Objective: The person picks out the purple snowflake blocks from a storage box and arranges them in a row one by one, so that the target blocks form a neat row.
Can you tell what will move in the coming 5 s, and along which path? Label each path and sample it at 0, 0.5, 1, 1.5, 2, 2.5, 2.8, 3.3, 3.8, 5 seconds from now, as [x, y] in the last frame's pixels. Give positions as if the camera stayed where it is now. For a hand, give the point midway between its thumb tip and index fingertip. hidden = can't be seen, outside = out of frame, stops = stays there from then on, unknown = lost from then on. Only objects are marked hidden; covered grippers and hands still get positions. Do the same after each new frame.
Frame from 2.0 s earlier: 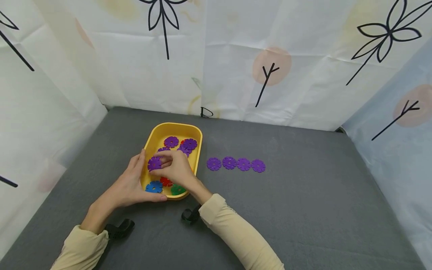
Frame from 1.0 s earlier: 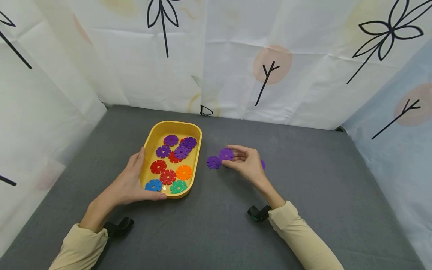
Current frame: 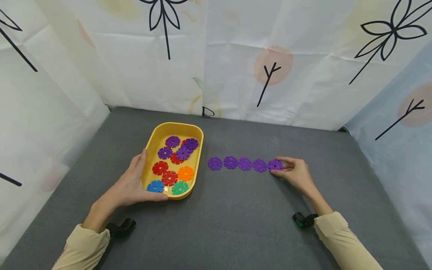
purple snowflake block: [183, 153] [183, 153] [183, 153] [183, 153] [183, 153] [183, 153] [183, 153] [180, 152] [175, 162] [175, 163]
right hand: [274, 165] [273, 167] [272, 168] [266, 162] [235, 153] [199, 152] [174, 152] [171, 154] [170, 162] [169, 166]

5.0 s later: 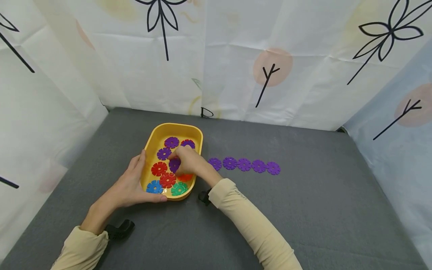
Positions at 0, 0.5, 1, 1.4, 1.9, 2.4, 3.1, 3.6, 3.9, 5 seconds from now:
purple snowflake block: [174, 164] [171, 161] [171, 159] [183, 159] [220, 162] [266, 164] [290, 168] stops
right hand: [168, 167] [164, 165] [164, 162] [177, 161] [216, 163] [262, 165] [287, 169] stops

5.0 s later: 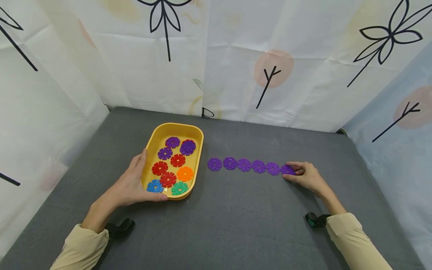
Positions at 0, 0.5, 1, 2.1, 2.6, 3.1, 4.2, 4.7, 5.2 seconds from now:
purple snowflake block: [188, 146] [188, 146] [188, 146] hidden [173, 160] [173, 161] [172, 159] [176, 158] [201, 159]
right hand: [284, 171] [271, 159] [233, 149] [172, 153] [167, 163] [170, 164] [166, 163] [170, 160] [197, 161]

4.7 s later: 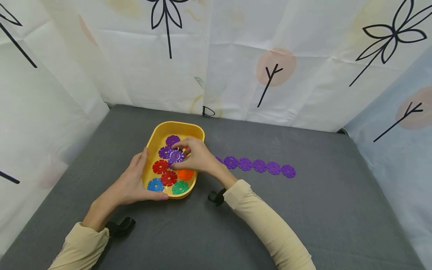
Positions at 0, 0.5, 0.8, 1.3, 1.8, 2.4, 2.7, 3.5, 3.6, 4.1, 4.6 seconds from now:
purple snowflake block: [176, 156] [202, 157] [227, 160] [275, 163] [301, 167] [304, 172] stops
right hand: [170, 159] [198, 160] [224, 162] [272, 165] [298, 168] [301, 173] [301, 173] [244, 149] [225, 148] [182, 153] [166, 163]

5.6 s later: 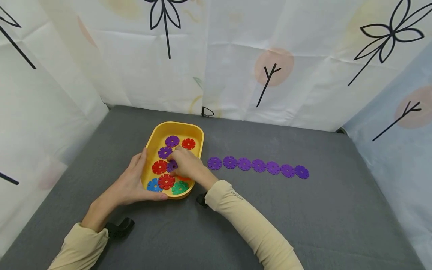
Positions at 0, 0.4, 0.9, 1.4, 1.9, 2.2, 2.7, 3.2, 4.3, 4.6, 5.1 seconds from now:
purple snowflake block: [172, 166] [173, 165] [172, 160] [170, 159] [173, 159] [195, 162] [250, 168] [304, 167] [316, 173] stops
right hand: [166, 169] [164, 171] [164, 164] [163, 162] [167, 162] [189, 164] [246, 169] [299, 166] [314, 173] stops

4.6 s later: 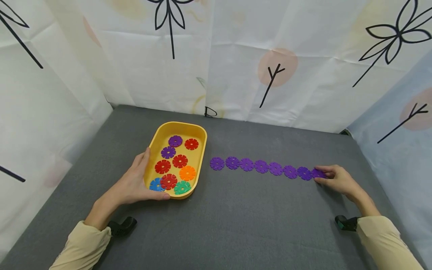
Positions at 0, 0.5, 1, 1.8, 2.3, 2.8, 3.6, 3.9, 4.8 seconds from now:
right hand: [315, 174] [316, 174] [314, 169] [262, 147] [208, 147] [168, 153] [166, 159] stops

